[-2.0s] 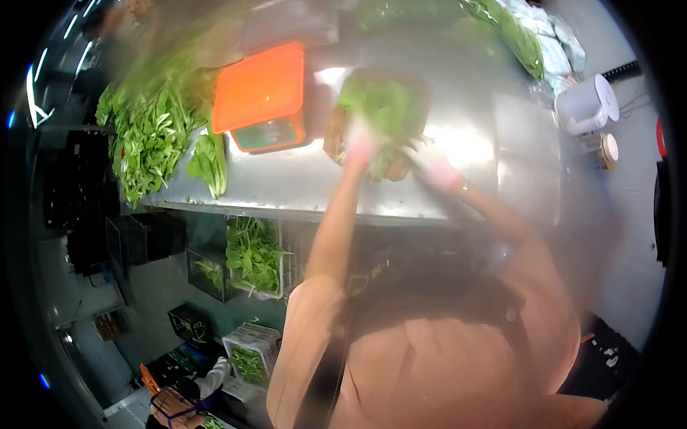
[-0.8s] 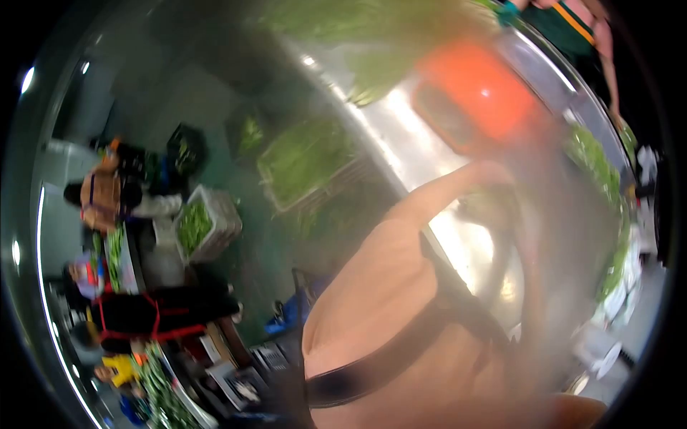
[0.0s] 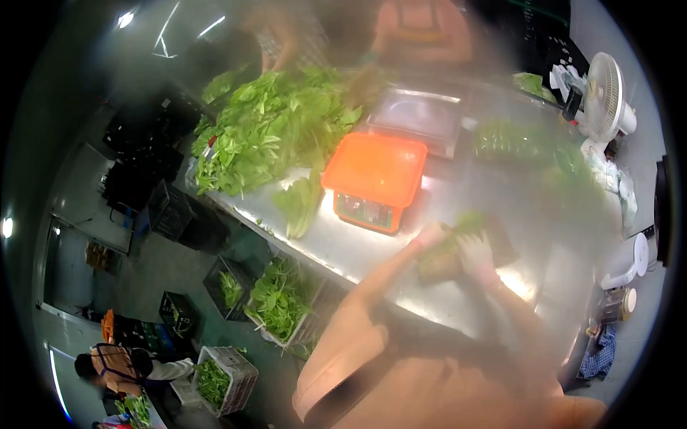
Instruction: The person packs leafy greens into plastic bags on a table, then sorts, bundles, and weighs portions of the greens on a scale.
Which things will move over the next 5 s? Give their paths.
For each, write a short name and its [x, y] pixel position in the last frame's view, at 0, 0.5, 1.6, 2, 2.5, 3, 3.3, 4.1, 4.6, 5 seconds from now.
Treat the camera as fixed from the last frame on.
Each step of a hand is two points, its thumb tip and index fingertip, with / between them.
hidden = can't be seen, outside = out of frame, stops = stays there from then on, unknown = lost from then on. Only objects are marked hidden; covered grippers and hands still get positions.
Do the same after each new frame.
brown wrapping sheet: [456, 253] [472, 253] [517, 291] [533, 400] [528, 406] [544, 380] [549, 364] [494, 316] [481, 294] [483, 284]
large bunch of leafy greens: [468, 231] [474, 235] [546, 240] hidden hidden hidden hidden [494, 272] hidden hidden
clear plastic bag: hidden hidden hidden hidden [562, 337] [579, 296] [590, 240] [469, 219] [471, 212] [470, 205]
left hand: [452, 233]/[448, 234] [454, 268]/[455, 241] [513, 292]/[521, 255] [549, 339]/[557, 330] [558, 330]/[558, 329] [564, 292]/[565, 290] [565, 234]/[567, 238] [476, 245]/[477, 243] [474, 237]/[477, 233] [477, 229]/[478, 225]
right hand: [459, 254]/[460, 237] [459, 263]/[460, 242] [518, 278]/[549, 255] [549, 405]/[551, 393] [544, 414]/[543, 402] [568, 373]/[565, 357] [567, 352]/[560, 340] [485, 307]/[499, 269] [479, 273]/[477, 262] [487, 252]/[471, 258]

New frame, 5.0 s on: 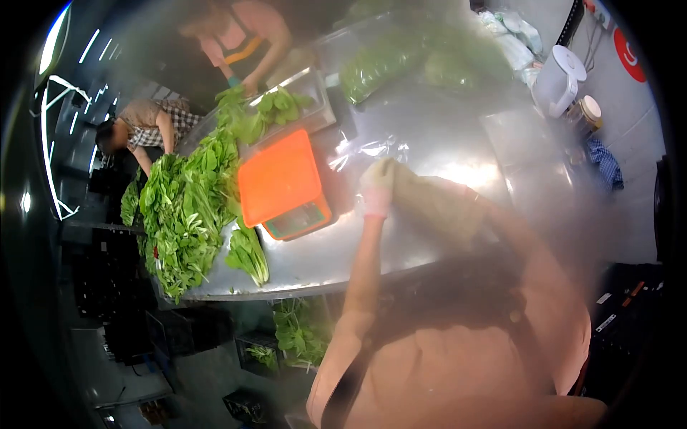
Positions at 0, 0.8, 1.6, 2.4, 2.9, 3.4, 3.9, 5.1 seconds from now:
brown wrapping sheet: [435, 204] [393, 206] [395, 194] [395, 203] [419, 196] [472, 190] [437, 171] [392, 175]
large bunch of leafy greens: hidden [364, 158] [390, 175] [382, 177] [402, 183] hidden hidden [403, 154]
clear plastic bag: [368, 150] [363, 162] [374, 173] [368, 178] [392, 185] [481, 188] [455, 168] [406, 180]
left hand: [390, 164]/[389, 160] [417, 165]/[416, 166] [405, 220]/[401, 218] [381, 200]/[376, 181] [418, 167]/[415, 169] [458, 132]/[459, 131] [420, 194]/[388, 153] [394, 172]/[381, 148]
right hand: [415, 176]/[406, 192] [378, 185]/[379, 167] [360, 177]/[354, 153] [361, 176]/[357, 165] [375, 189]/[368, 176] [381, 190]/[373, 174] [385, 174]/[383, 162] [398, 159]/[399, 156]

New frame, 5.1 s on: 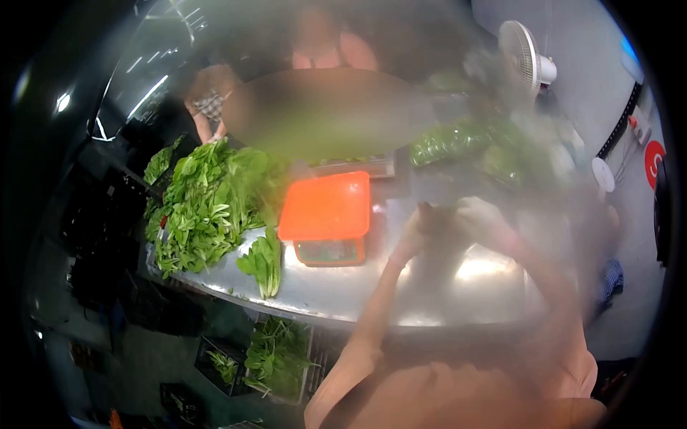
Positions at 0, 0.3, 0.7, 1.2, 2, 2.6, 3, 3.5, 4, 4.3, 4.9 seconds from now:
brown wrapping sheet: [442, 236] [445, 235] [449, 236] [602, 198] [544, 235] stops
clear plastic bag: [442, 247] [445, 246] [447, 248] [451, 238] [439, 216] stops
left hand: [444, 234]/[439, 210] [445, 232]/[438, 203] [451, 245]/[440, 203] [434, 230]/[416, 200] [320, 146]/[330, 133] [327, 150]/[335, 140] [328, 152]/[338, 143] [331, 149]/[333, 140] [327, 144]/[332, 141] [335, 143]/[334, 143] [336, 151]/[343, 143]
right hand: [459, 221]/[460, 219] [464, 218]/[467, 216] [468, 216]/[469, 216] [584, 206]/[584, 192] [361, 161]/[361, 157] [338, 154]/[340, 152] [340, 235]/[337, 235] [339, 154]/[337, 147] [346, 139]/[347, 140] [344, 148]/[344, 138] [343, 145]/[344, 143]

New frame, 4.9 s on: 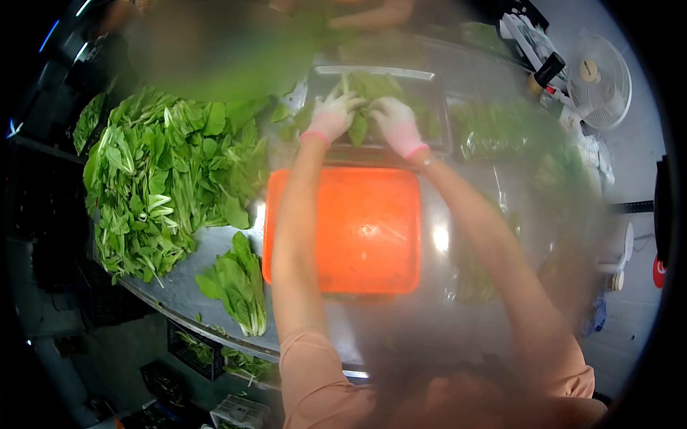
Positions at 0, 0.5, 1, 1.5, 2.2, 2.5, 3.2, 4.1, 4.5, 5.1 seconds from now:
large bunch of leafy greens: [483, 255] [483, 255] [486, 247] [482, 242] [501, 262] [523, 326] [512, 337] [473, 260] [472, 258] [471, 266]
clear plastic bag: [485, 245] [485, 245] [486, 239] [482, 232] [501, 254] [522, 325] [513, 331] [471, 269] [470, 266] [471, 272]
loose portion of leafy greens: [370, 102] [396, 125] stops
left hand: [351, 112]/[363, 100] [335, 105]/[335, 90] [467, 233]/[453, 220] [458, 180]/[461, 182] [479, 190]/[481, 187] [473, 307]/[479, 311] [482, 323]/[483, 324] [434, 311]/[429, 302] [427, 301]/[428, 299] [429, 315]/[429, 311]
right hand: [373, 111]/[373, 107] [471, 287]/[472, 281] [524, 217]/[512, 213] [524, 199]/[518, 194] [550, 237]/[542, 235] [574, 301]/[567, 298] [565, 296]/[560, 295] [492, 304]/[484, 298] [500, 294]/[490, 288] [510, 318]/[516, 305]

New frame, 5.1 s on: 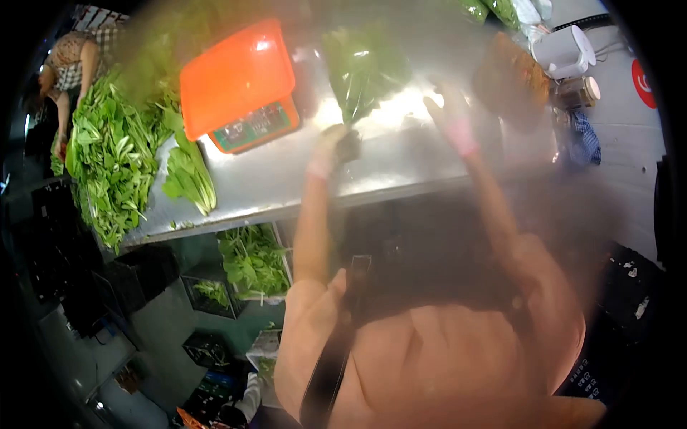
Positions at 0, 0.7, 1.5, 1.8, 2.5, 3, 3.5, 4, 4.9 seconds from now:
large bunch of leafy greens: [365, 66] [364, 67] [362, 70] [362, 70] [368, 64] [380, 53] stops
clear plastic bag: [368, 73] [365, 73] [364, 75] [364, 75] [370, 71] [381, 58] [379, 59] stops
left hand: [345, 128]/[349, 127] [345, 128]/[348, 129] [328, 185]/[327, 173] [219, 225]/[207, 221] [345, 115]/[350, 107] [341, 85]/[348, 82] [335, 86]/[340, 86] [348, 94]/[349, 92] [342, 63]/[342, 66]
right hand: [432, 101]/[432, 85] [352, 137]/[355, 132] [399, 194]/[398, 191] [359, 182]/[353, 172] [416, 109]/[415, 100] [438, 74]/[434, 71] [427, 79]/[423, 65] [422, 53]/[415, 52] [420, 51]/[412, 54]

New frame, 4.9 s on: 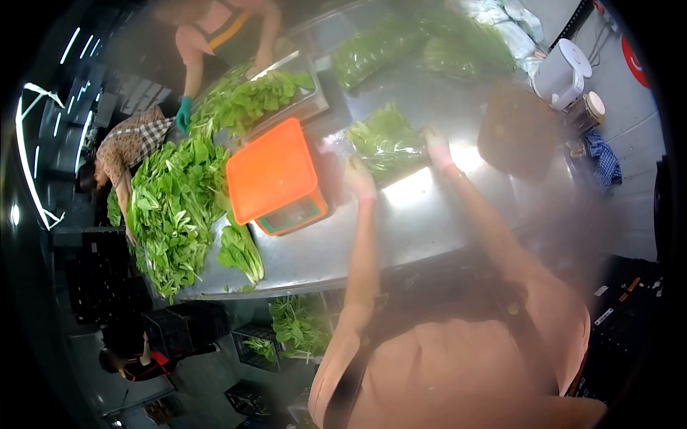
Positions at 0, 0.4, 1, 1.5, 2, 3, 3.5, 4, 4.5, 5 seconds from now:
large bunch of leafy greens: [385, 143] [387, 142] [375, 133] [383, 136] [383, 132] [406, 53] [382, 63] stops
clear plastic bag: [385, 145] [387, 144] [375, 133] [383, 136] [382, 132] [406, 53] [382, 63] stops
left hand: [355, 156]/[357, 157] [365, 154]/[365, 158] [362, 152]/[362, 154] [369, 147]/[366, 145] [386, 137]/[373, 131] [388, 69]/[355, 67] [359, 256]/[345, 251] [297, 265]/[275, 272] [264, 263]/[233, 272] [255, 270]/[241, 272]
right hand: [423, 129]/[417, 133] [422, 130]/[427, 130] [387, 135]/[400, 125] [389, 126]/[397, 117] [412, 133]/[392, 146] [436, 63]/[447, 48] [474, 156]/[469, 132] [423, 172]/[421, 155] [346, 220]/[347, 209] [259, 265]/[263, 258]

